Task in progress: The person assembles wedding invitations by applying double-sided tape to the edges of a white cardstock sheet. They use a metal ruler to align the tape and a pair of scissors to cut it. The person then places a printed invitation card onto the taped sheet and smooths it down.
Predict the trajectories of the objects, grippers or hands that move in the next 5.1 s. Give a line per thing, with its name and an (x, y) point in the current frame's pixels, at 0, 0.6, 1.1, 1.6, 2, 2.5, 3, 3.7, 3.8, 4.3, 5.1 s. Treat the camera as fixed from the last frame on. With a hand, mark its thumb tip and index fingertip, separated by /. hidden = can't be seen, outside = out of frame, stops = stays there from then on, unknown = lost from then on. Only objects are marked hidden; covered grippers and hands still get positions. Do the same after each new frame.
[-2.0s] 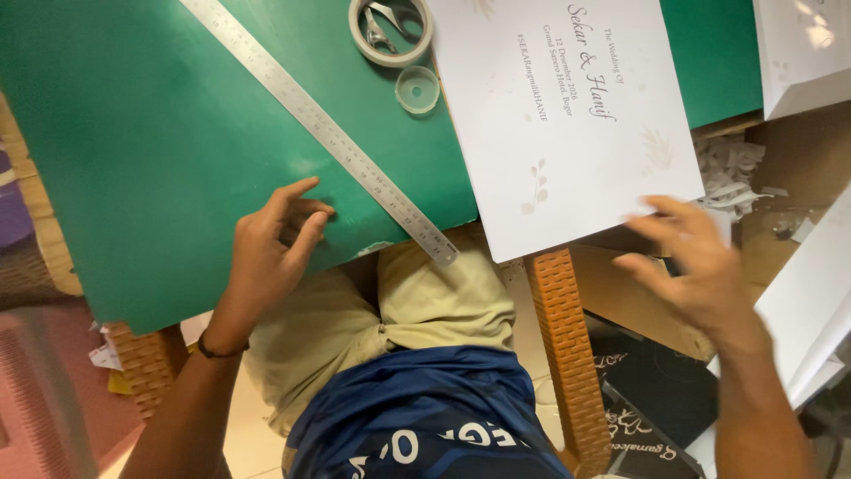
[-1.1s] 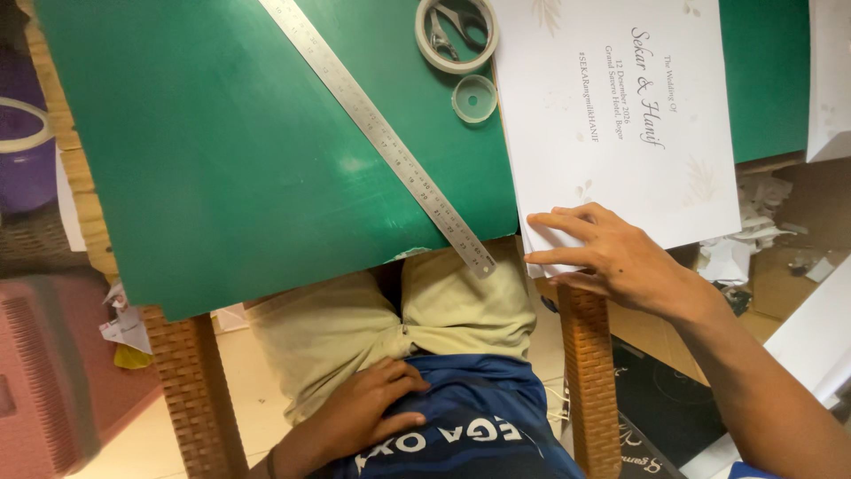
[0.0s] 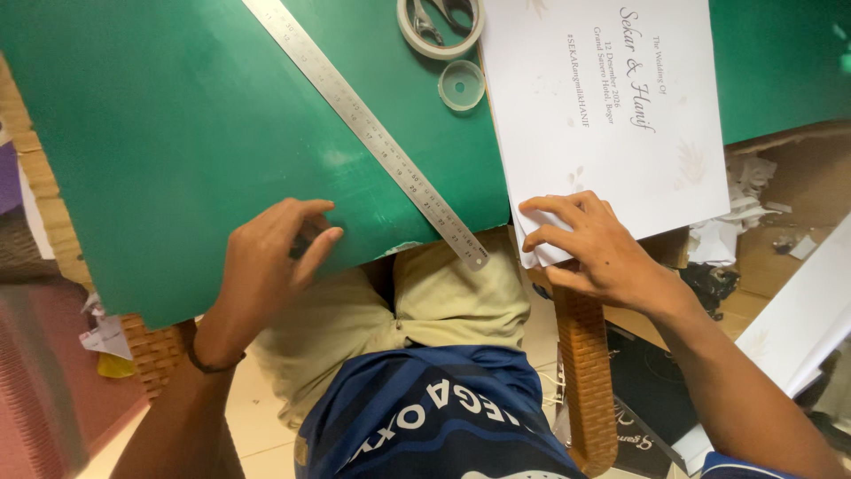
white double-sided tape roll: (440, 17) (440, 17) (440, 17) (440, 17) (440, 17) (440, 17) (440, 17) (440, 17) (440, 17) (434, 15) (424, 10)
white printed wedding sheet: hidden hidden hidden hidden hidden hidden hidden hidden hidden (313, 215) (207, 287)
white printed wedding sheet: (602, 90) (602, 90) (602, 90) (602, 90) (602, 90) (602, 90) (602, 90) (646, 107) (693, 135) hidden hidden
left hand: (338, 234)/(329, 212) (333, 226)/(325, 209) (332, 224)/(323, 207) (330, 222)/(322, 205) (330, 222)/(322, 206) (328, 222)/(322, 205) (327, 220)/(320, 205) (333, 235)/(327, 210) (357, 248)/(353, 215) (162, 298)/(174, 279) (5, 352)/(7, 340)
right hand: (542, 274)/(529, 251) (545, 280)/(524, 251) (548, 273)/(528, 249) (547, 275)/(523, 251) (537, 276)/(521, 255) (540, 277)/(527, 254) (540, 275)/(529, 254) (637, 214)/(633, 184) (621, 220)/(617, 197) (385, 194)/(344, 175) (411, 55)/(425, 47)

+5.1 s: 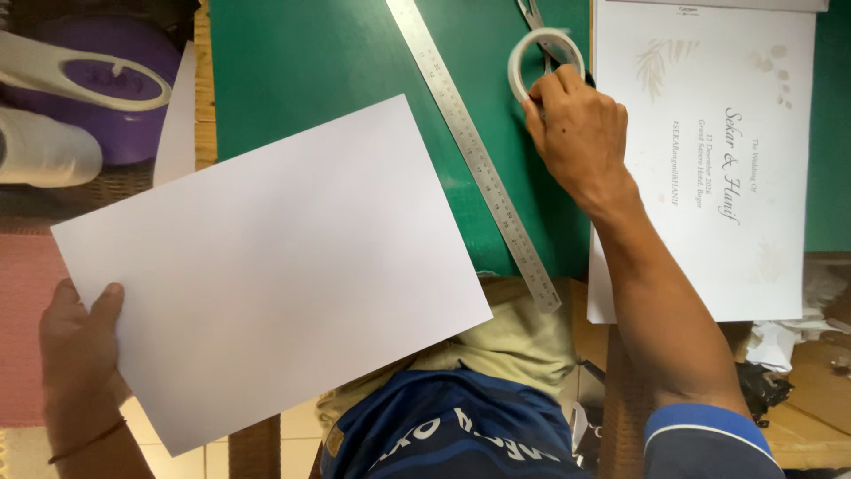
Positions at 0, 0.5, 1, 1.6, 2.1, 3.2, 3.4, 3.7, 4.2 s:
white double-sided tape roll: (547, 67) (446, 127) (495, 221) (493, 268) (501, 283) (490, 307) (491, 308) (491, 308) (487, 288)
white printed wedding sheet: (277, 266) (265, 264) (265, 227) (303, 202) stops
left hand: (107, 283)/(108, 273) (109, 281)/(96, 270) (107, 250)/(85, 238) (457, 252)/(468, 230) (395, 64)/(397, 70) (375, 36)/(369, 37) (375, 33)/(365, 29) (377, 33)/(364, 27) (460, 253)/(481, 222)
right hand: (524, 101)/(538, 97) (456, 171)/(459, 156) (498, 271)/(492, 248) (492, 312)/(489, 299) (499, 310)/(503, 267) (494, 297)/(488, 279) (493, 296)/(488, 280) (494, 295)/(487, 278) (489, 299)/(485, 273)

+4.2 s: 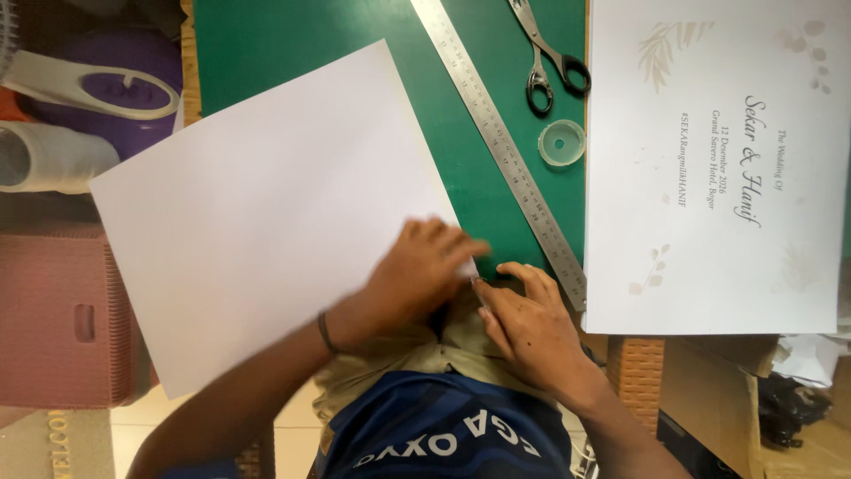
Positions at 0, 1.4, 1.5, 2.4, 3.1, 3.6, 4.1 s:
white double-sided tape roll: (481, 301) (501, 274) (502, 273) (476, 255) (544, 266) (479, 274) (461, 292)
black-handled scissors: (544, 51) (538, 245) (530, 264) (543, 60) stops
white printed wedding sheet: (282, 220) (261, 234) (259, 234) (254, 228) (279, 225) (261, 236) (268, 233)
left hand: (457, 261)/(478, 231) (479, 252)/(462, 257) (478, 251)/(461, 256) (467, 246)/(466, 228) (481, 283)/(472, 265) (438, 277)/(440, 249) (436, 228)/(442, 234)
right hand: (486, 311)/(482, 284) (588, 249)/(546, 216) (583, 270)/(545, 238) (494, 278)/(506, 292) (499, 299)/(499, 283) (479, 317)/(472, 302) (466, 342)/(463, 324)

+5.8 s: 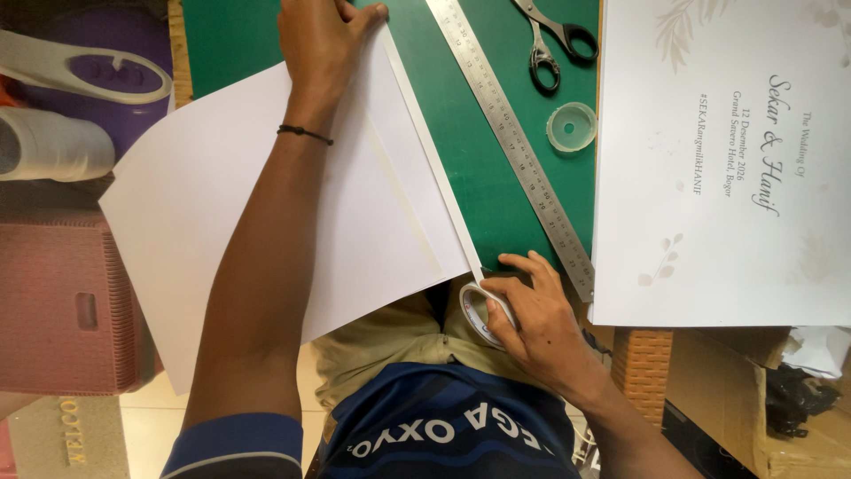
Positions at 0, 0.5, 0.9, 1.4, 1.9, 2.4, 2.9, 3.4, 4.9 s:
white double-sided tape roll: (488, 315) (481, 293) (493, 302) (511, 278) (517, 264) (505, 347) (565, 38) (589, 3) (589, 3)
black-handled scissors: (548, 33) (548, 33) (548, 33) (558, 36) (548, 262) (552, 14) outside stops
white printed wedding sheet: (266, 220) (266, 220) (266, 220) (247, 234) (229, 230) (231, 241) (232, 239) (310, 203) (401, 296)
white printed wedding sheet: (419, 166) (419, 166) (419, 166) (383, 175) (384, 154) (406, 166) (407, 149) (398, 198) hidden
long metal ruler: (503, 120) (503, 120) (503, 120) (503, 120) (503, 120) (503, 120) (503, 120) (486, 63) outside
left hand: (382, 10)/(358, 34) (446, 208)/(460, 165) (477, 277)/(490, 254) (478, 262)/(468, 259) (479, 247)/(461, 251) (487, 324)/(469, 308) (466, 272)/(445, 216) (211, 239)/(248, 207) (34, 316)/outside
right hand: (485, 306)/(484, 284) (482, 300)/(478, 274) (512, 246)/(514, 209) (578, 83)/(569, 30) (617, 262)/(575, 227) (547, 68)/(568, 38) (527, 110)/(531, 95) (463, 159)/(464, 129) (643, 290)/(632, 258)

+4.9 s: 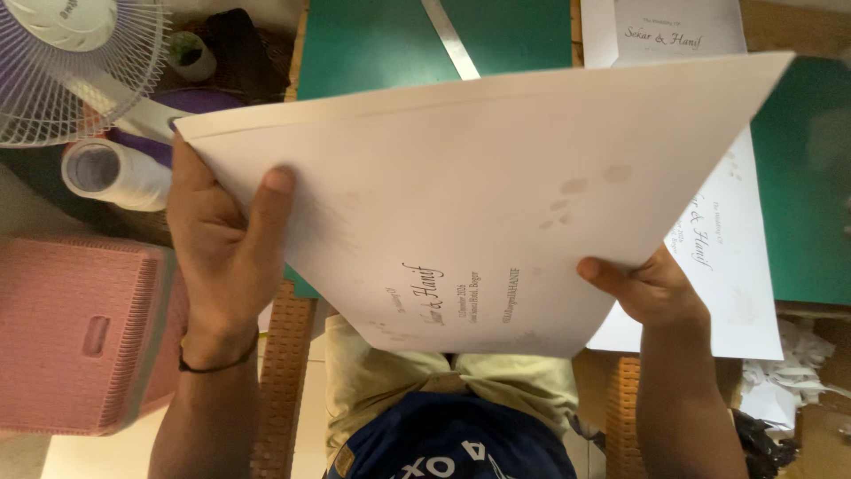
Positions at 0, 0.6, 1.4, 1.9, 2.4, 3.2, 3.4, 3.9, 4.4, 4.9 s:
white printed wedding sheet: (472, 213) (522, 253) (406, 250) (422, 248) (422, 248) (421, 241) (423, 236) (429, 236) stops
left hand: (293, 173)/(264, 141) (228, 241)/(279, 226) (269, 85)/(274, 132) (311, 103)/(310, 130) (364, 117)/(361, 109) (341, 144)/(316, 117) (342, 154)/(312, 122) (348, 154)/(316, 122) stops
right hand: (603, 251)/(594, 229) (827, 250)/(762, 244) (454, 71)/(464, 91) (389, 93)/(386, 90) (383, 121)/(378, 113) (409, 146)/(408, 130) (355, 140)/(337, 123) (317, 94)/(314, 86) (316, 98)/(322, 92) (328, 98)/(331, 94)

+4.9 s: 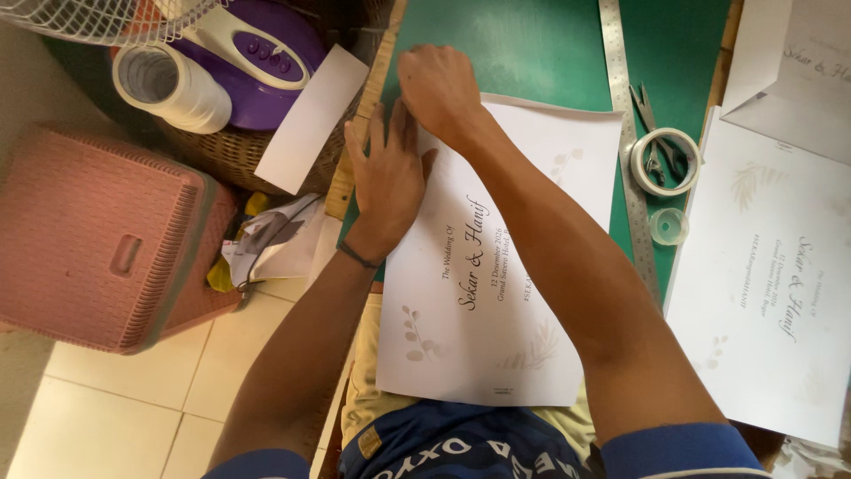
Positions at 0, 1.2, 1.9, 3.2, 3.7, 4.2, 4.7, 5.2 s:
white printed wedding sheet: (492, 253) (484, 257) (485, 249) (483, 265) (492, 211) hidden hidden hidden
left hand: (430, 150)/(407, 108) (433, 148)/(401, 103) (433, 146)/(402, 101) (413, 152)/(387, 109) (406, 144)/(384, 100) (404, 143)/(400, 124) (410, 139)/(403, 117) (460, 109)/(456, 94)
right hand: (417, 80)/(422, 78) (787, 284)/(785, 271) (545, 162)/(580, 128) (431, 164)/(451, 114) (510, 101)/(524, 75) (507, 397)/(479, 356) (519, 92)/(524, 56) (484, 110)/(473, 96)

